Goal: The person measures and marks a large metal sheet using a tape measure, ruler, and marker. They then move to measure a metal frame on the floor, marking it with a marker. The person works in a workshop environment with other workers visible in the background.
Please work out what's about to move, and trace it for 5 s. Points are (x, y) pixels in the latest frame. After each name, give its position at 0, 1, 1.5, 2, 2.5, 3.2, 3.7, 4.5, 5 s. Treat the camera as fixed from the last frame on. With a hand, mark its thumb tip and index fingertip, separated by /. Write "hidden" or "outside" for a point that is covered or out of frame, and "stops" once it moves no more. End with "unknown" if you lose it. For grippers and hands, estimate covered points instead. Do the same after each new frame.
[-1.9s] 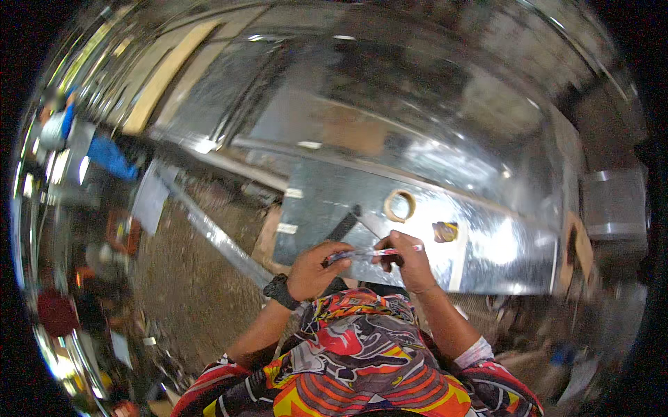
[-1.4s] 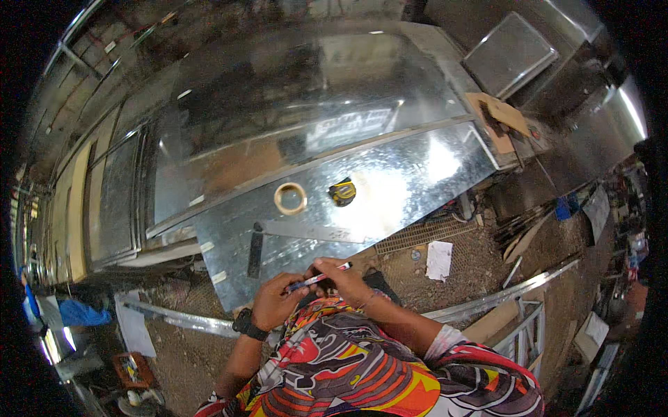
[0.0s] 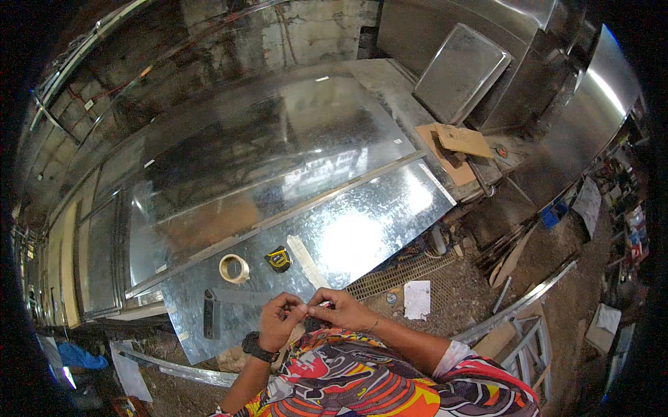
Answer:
white marker pen: (309, 306) (224, 323) (268, 290) (303, 259) (241, 204) (269, 248) (264, 249) (253, 252) (253, 249)
yellow and black tape measure: (278, 260) (254, 279) (283, 272) (333, 282) (419, 298) (429, 287) (423, 279) (413, 280) (411, 278)
thin yellow pencil: hidden hidden hidden (288, 318) (251, 261) hidden hidden hidden hidden
black marker cap: hidden (215, 310) (257, 279) (309, 240) hidden hidden hidden hidden hidden
left hand: (305, 308)/(301, 307) (235, 318)/(232, 318) (288, 288)/(283, 283) (322, 275)/(319, 275) (265, 214)/(259, 215) (283, 266)/(264, 235) (279, 266)/(260, 237) (269, 270)/(250, 239) (268, 266)/(249, 234)
right hand: (310, 312)/(308, 308) (263, 291)/(250, 266) (288, 265)/(285, 254) (319, 292)/(325, 261) (411, 316)/(407, 299) (424, 295)/(425, 284) (418, 286)/(419, 274) (405, 288)/(407, 276) (404, 285)/(407, 274)

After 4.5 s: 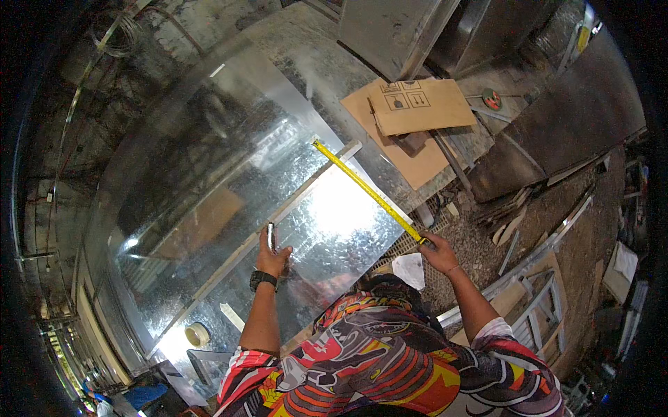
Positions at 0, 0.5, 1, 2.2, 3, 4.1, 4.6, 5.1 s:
white marker pen: (270, 237) (270, 234) (278, 232) (272, 232) (269, 234) (291, 332) outside outside
yellow and black tape measure: (426, 242) (424, 239) (429, 237) (427, 237) (424, 238) (325, 286) (317, 386) (307, 413)
left hand: (290, 249)/(264, 225) (288, 246)/(263, 221) (296, 246)/(270, 221) (291, 245)/(267, 220) (288, 247)/(264, 222) (296, 333)/(296, 327) outside outside
right hand: (419, 248)/(421, 235) (418, 245)/(420, 231) (423, 242)/(424, 229) (421, 243)/(423, 230) (420, 244)/(421, 232) (330, 290)/(318, 279) (319, 386)/(319, 385) (312, 415)/(305, 415)

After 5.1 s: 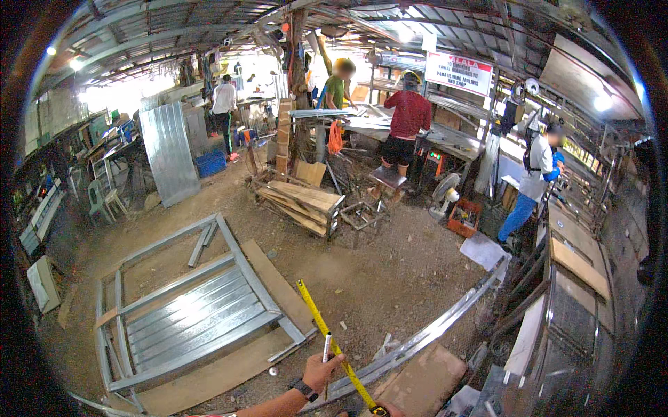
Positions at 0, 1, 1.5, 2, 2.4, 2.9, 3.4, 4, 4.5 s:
white marker pen: (327, 349) (284, 285) (261, 141) (252, 101) (221, 168) (213, 153) (201, 130) (217, 136) (241, 127)
yellow and black tape measure: (379, 411) (399, 299) (343, 239) (305, 197) (259, 175) (222, 151) (207, 133) (210, 136) (218, 134)
left hand: (345, 356)/(340, 362) (293, 281)/(295, 288) (271, 138)/(286, 143) (251, 97)/(260, 103) (227, 166)/(229, 169) (219, 151)/(219, 155) (205, 130)/(206, 131) (215, 134)/(216, 135) (223, 132)/(223, 134)
right hand: (372, 412)/(378, 400) (394, 304)/(395, 297) (385, 275)/(391, 275) (302, 196)/(301, 196) (256, 174)/(257, 177) (218, 147)/(222, 151) (214, 131)/(214, 133) (219, 135)/(216, 138) (239, 125)/(237, 128)

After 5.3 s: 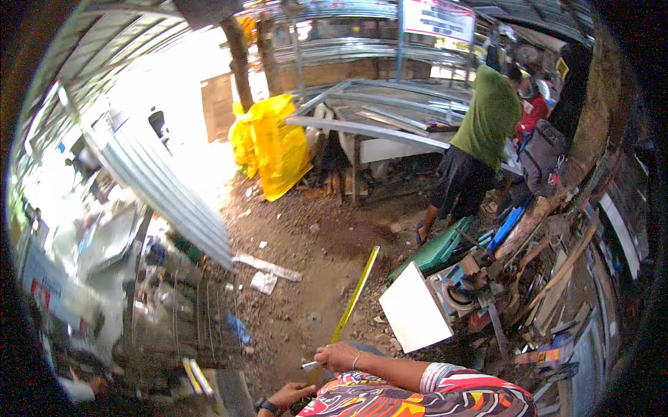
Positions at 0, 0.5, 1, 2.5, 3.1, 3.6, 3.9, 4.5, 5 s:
white marker pen: (312, 365) (313, 215) (345, 144) (391, 143) (380, 139) (385, 144) (384, 147) (389, 147) (390, 147)
yellow and black tape measure: (303, 394) (228, 268) (231, 162) (312, 122) (320, 128) (319, 133) (291, 128) (293, 132) (303, 136)
left hand: (315, 388)/(316, 394) (240, 263)/(241, 264) (235, 170)/(230, 172) (319, 126)/(316, 129) (329, 130)/(326, 134) (327, 127)/(326, 131) (301, 121)/(297, 125) (300, 124)/(297, 127) (309, 125)/(308, 128)
right hand: (326, 364)/(323, 362) (316, 219)/(321, 219) (343, 146)/(347, 148) (388, 144)/(391, 146) (378, 139)/(380, 141) (381, 144)/(384, 146) (381, 148)/(384, 149) (387, 148)/(390, 149) (388, 148)/(391, 148)

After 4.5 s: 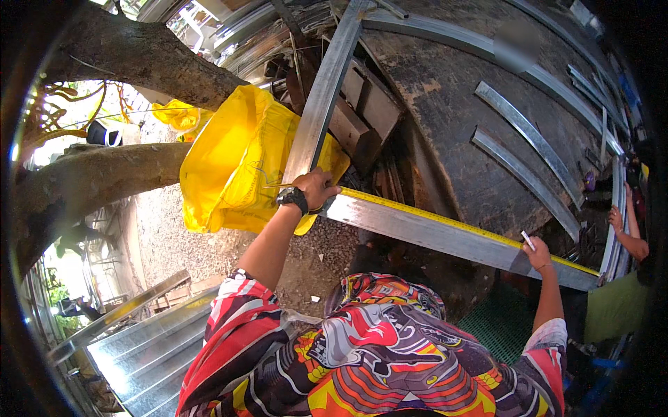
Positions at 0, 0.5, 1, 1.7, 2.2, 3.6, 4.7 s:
white marker pen: (528, 242) (531, 243) (529, 242) (530, 240) (525, 235) (516, 217) (507, 170)
yellow and black tape measure: (322, 200) (349, 202) (363, 209) (367, 201) (353, 205) (376, 205) (373, 206)
thin yellow pencil: (280, 186) (310, 182) (327, 182) (332, 176) hidden (344, 180) (343, 180)
left hand: (338, 189)/(327, 187) (367, 202)/(361, 196) (379, 207)/(377, 197) (381, 202)/(382, 196) (368, 202)/(367, 196) (389, 209)/(390, 202) (388, 208)/(388, 202)
right hand: (525, 247)/(528, 246) (528, 249)/(532, 248) (524, 250)/(528, 243) (525, 248)/(528, 240) (518, 240)/(521, 238) (513, 214)/(507, 212) (501, 172)/(496, 172)

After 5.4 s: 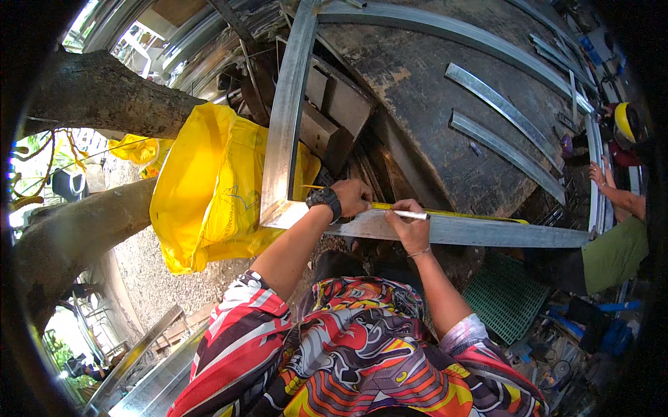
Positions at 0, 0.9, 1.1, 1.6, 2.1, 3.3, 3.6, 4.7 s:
white marker pen: (410, 215) (399, 221) (398, 220) (414, 246) (373, 261) (513, 257) (525, 244) hidden
yellow and black tape measure: (357, 206) (354, 211) (353, 210) (342, 210) (359, 247) (493, 252) (509, 238) (484, 229)
thin yellow pencil: (314, 187) (312, 189) (312, 188) (307, 191) (305, 248) (515, 165) (536, 149) hidden
left hand: (367, 207)/(367, 200) (365, 210)/(368, 202) (366, 210)/(368, 201) (362, 207)/(361, 202) (366, 245)/(363, 233) (529, 206)/(526, 204) (550, 193)/(548, 189) (349, 210)/(360, 216)
right hand: (391, 211)/(396, 209) (382, 214)/(388, 217) (381, 213)/(388, 216) (397, 236)/(391, 235) (356, 272)/(340, 258) (506, 244)/(494, 237) (519, 234)/(512, 226) (480, 236)/(472, 217)

